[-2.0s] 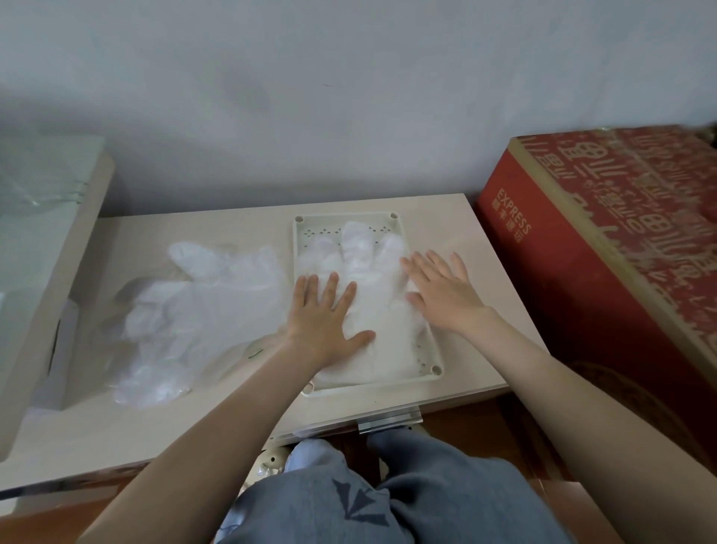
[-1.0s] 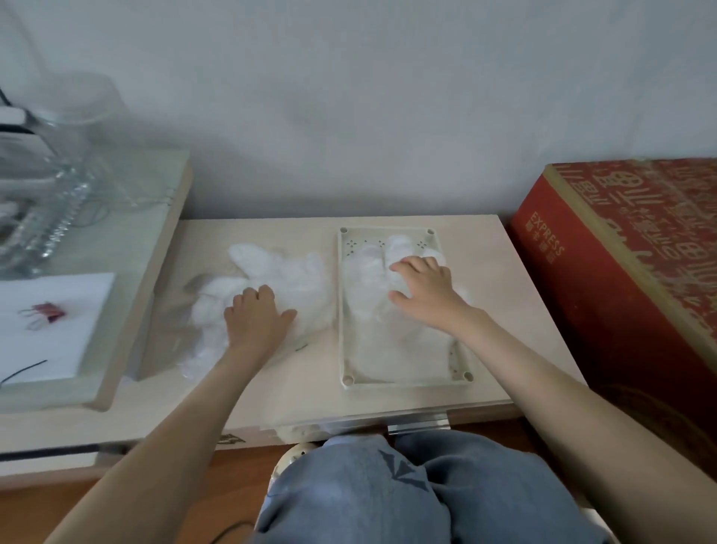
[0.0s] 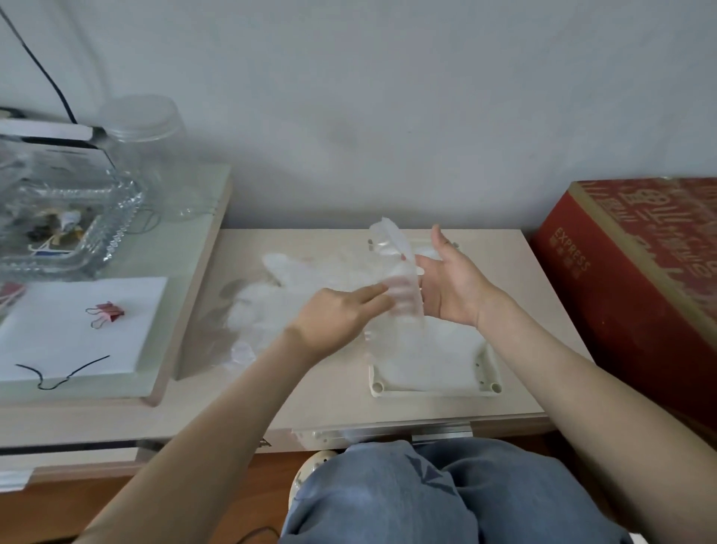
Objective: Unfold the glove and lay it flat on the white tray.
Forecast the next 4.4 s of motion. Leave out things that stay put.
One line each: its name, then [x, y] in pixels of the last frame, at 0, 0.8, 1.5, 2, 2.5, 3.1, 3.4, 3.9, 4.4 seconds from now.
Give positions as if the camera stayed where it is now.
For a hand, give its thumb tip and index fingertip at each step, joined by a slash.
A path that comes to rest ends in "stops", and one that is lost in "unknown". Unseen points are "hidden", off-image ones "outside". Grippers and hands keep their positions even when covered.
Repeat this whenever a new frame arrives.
clear plastic glove: [375, 286] [438, 315] [435, 313] [432, 311] [433, 319] stops
left hand: [355, 303]/[388, 296] [412, 280]/[399, 290] [392, 296]/[390, 280] [391, 291]/[374, 251] [419, 331]/[406, 285] [440, 338]/[432, 292] [441, 348]/[433, 301] stops
right hand: [429, 227]/[383, 261] [442, 292]/[427, 279] [420, 278]/[406, 270] [414, 273]/[397, 263] [431, 262]/[425, 235] [464, 268]/[454, 247] [461, 290]/[479, 274] [476, 291]/[482, 300] [454, 298]/[444, 267]

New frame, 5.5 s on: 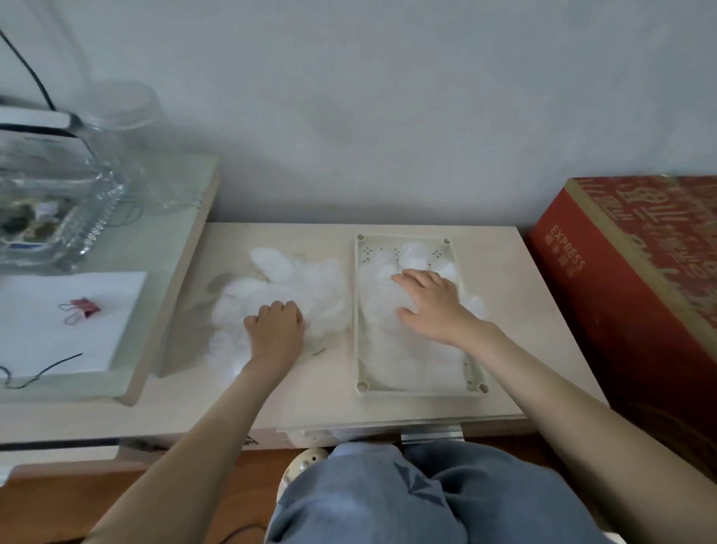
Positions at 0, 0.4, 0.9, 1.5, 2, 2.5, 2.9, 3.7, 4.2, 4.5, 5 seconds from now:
clear plastic glove: [280, 312] [297, 300] [410, 282] [423, 300] [441, 294] [417, 326] [416, 321] [420, 318] [419, 319] stops
left hand: [297, 314]/[294, 317] [305, 287]/[308, 291] [404, 316]/[422, 329] [356, 269]/[358, 292] [396, 273]/[418, 292] [395, 304]/[391, 298] [397, 279]/[395, 270] [383, 273]/[368, 247] [427, 351]/[420, 301] [429, 355]/[421, 304] [429, 361]/[419, 308]
right hand: [399, 304]/[393, 273] [382, 281]/[377, 278] [425, 270]/[411, 279] [452, 266]/[442, 246] [477, 259]/[472, 235] [440, 313]/[432, 293] [439, 308]/[420, 280] [429, 279]/[412, 267] [430, 270]/[420, 249] [445, 270]/[452, 235] [431, 314]/[423, 293]

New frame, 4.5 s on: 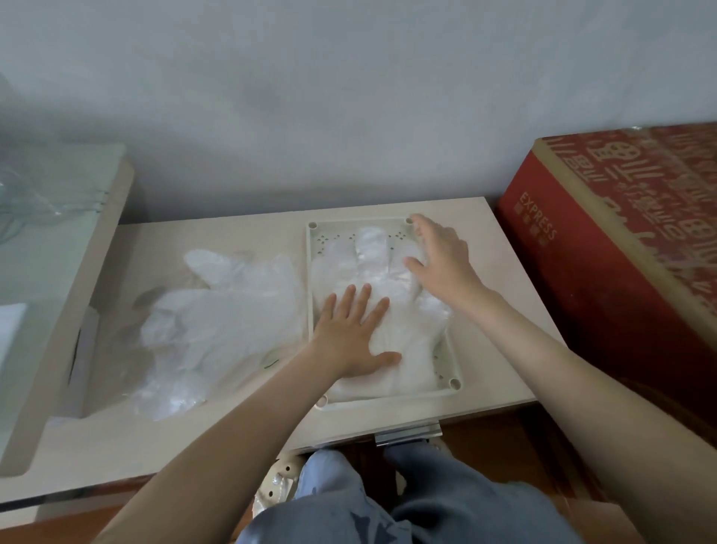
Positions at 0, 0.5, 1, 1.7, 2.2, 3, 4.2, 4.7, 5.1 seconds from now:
clear plastic glove: hidden hidden hidden [228, 321] [265, 278] [376, 315] stops
left hand: [398, 352]/[386, 295] [397, 358]/[384, 299] [400, 344]/[385, 289] [226, 318]/[231, 323] [259, 281]/[269, 274] [347, 275]/[334, 275] [385, 309]/[381, 276] [388, 325]/[364, 278] [370, 309]/[353, 279]
right hand: [408, 256]/[413, 215] [395, 307]/[387, 283] [411, 299]/[417, 269] [370, 317]/[356, 289] [341, 241]/[321, 265] [392, 298]/[377, 271] [383, 279]/[379, 275] [416, 257]/[424, 230] [396, 314]/[395, 306]

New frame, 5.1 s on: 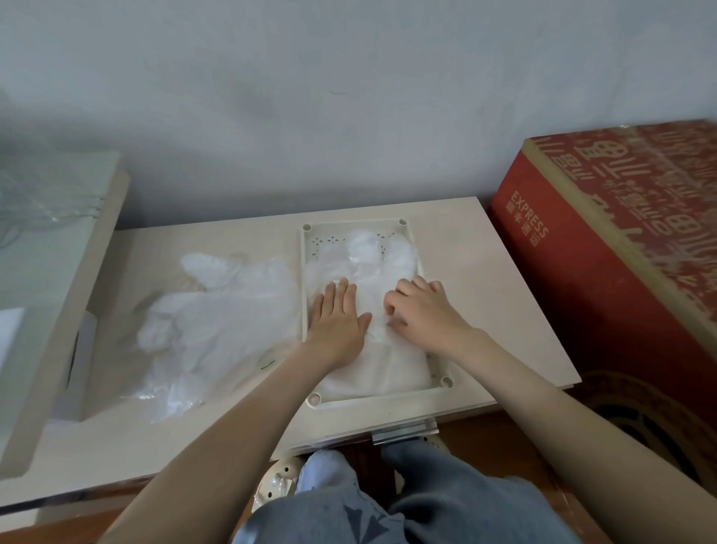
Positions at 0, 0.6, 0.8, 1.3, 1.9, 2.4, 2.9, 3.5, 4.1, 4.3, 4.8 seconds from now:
clear plastic glove: hidden hidden hidden hidden hidden [216, 326] [321, 324] [363, 319] [364, 313] [363, 311] [367, 316]
left hand: [364, 309]/[347, 280] [368, 308]/[347, 275] [346, 298]/[338, 270] [350, 298]/[331, 260] [252, 320]/[222, 295] [207, 323]/[210, 325] [321, 313]/[321, 318] [311, 268]/[280, 268] [334, 255]/[342, 256] [318, 243]/[329, 244] [360, 312]/[343, 287]
right hand: [389, 313]/[389, 305] [423, 294]/[415, 268] [377, 314]/[368, 296] [391, 303]/[407, 270] [351, 344]/[340, 308] [353, 327]/[346, 291] [361, 233]/[324, 273] [377, 280]/[365, 262] [373, 286]/[363, 274] [372, 292]/[367, 287] [374, 291]/[358, 280]

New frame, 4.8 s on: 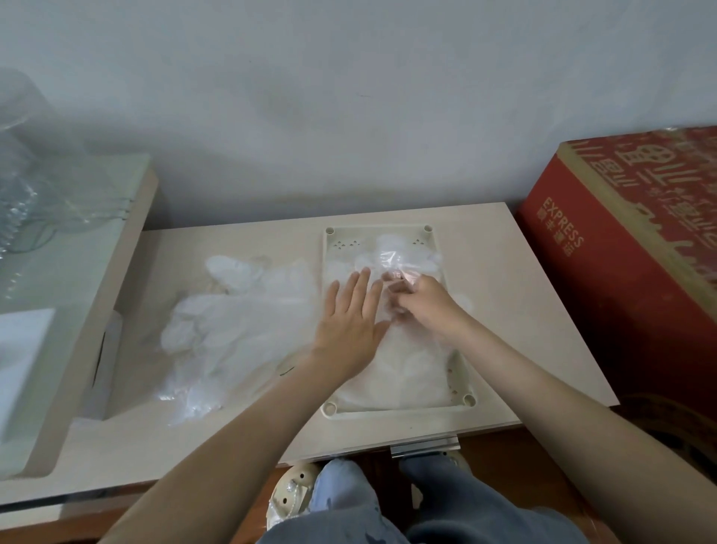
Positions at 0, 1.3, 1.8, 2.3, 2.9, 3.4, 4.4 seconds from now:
clear plastic glove: hidden hidden hidden hidden hidden [239, 325] [384, 300]
left hand: [381, 320]/[365, 294] [398, 318]/[373, 290] [407, 337]/[397, 289] [401, 340]/[388, 291] [283, 336]/[261, 323] [246, 330]/[251, 334] [364, 285]/[354, 254]
right hand: [397, 299]/[380, 287] [431, 276]/[427, 242] [418, 318]/[421, 293] [396, 313]/[408, 275] [404, 317]/[389, 280] [373, 309]/[348, 294] [385, 277]/[374, 265]

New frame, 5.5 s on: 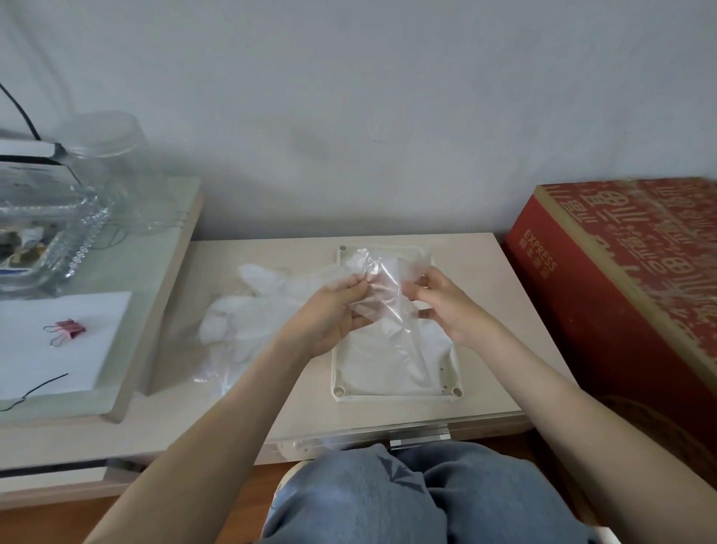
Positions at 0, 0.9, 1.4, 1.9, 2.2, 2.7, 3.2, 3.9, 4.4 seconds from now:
clear plastic glove: [390, 303] [389, 330] [394, 325] [393, 325] [394, 324] [390, 326] stops
left hand: [369, 285]/[385, 282] [358, 293]/[372, 286] [356, 298]/[370, 294] [335, 286]/[322, 271] [341, 290]/[341, 285] [374, 331]/[355, 299] [367, 328]/[350, 308] [371, 324]/[369, 318] [372, 328]/[369, 318]
right hand: [395, 286]/[398, 276] [410, 306]/[393, 281] [403, 278]/[390, 268] [392, 280]/[379, 277] [392, 278]/[391, 276] [374, 285]/[380, 250] [371, 285]/[373, 289] [391, 292]/[384, 272] [407, 301]/[413, 275]

